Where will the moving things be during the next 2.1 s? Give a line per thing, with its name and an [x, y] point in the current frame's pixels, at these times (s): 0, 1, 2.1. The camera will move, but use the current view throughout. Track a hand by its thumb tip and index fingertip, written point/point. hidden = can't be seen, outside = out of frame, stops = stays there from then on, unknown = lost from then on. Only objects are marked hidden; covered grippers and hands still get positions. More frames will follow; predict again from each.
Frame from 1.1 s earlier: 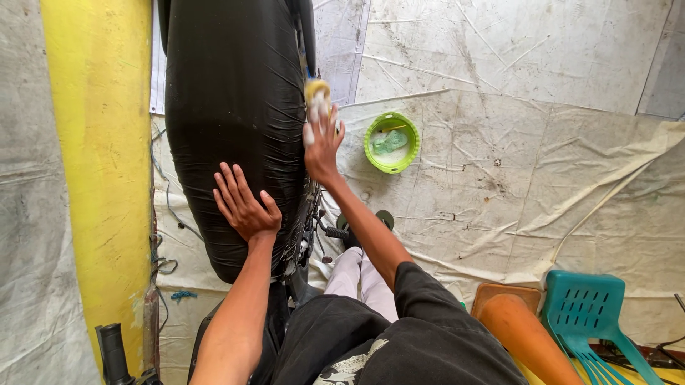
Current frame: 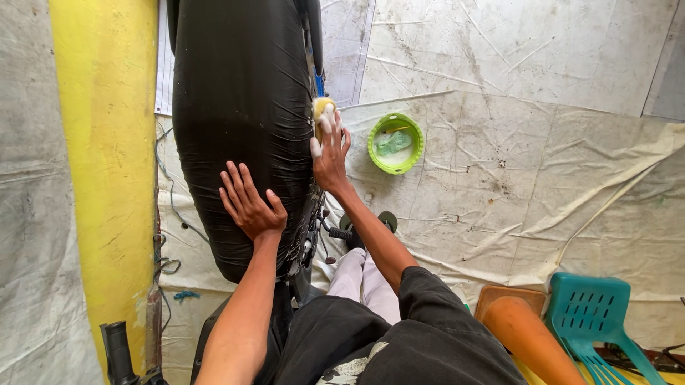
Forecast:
soapy yellow sponge: [323, 111] [330, 82] [331, 86]
right hand: [314, 138]/[322, 113] [327, 102]/[336, 82] [333, 81]/[318, 87]

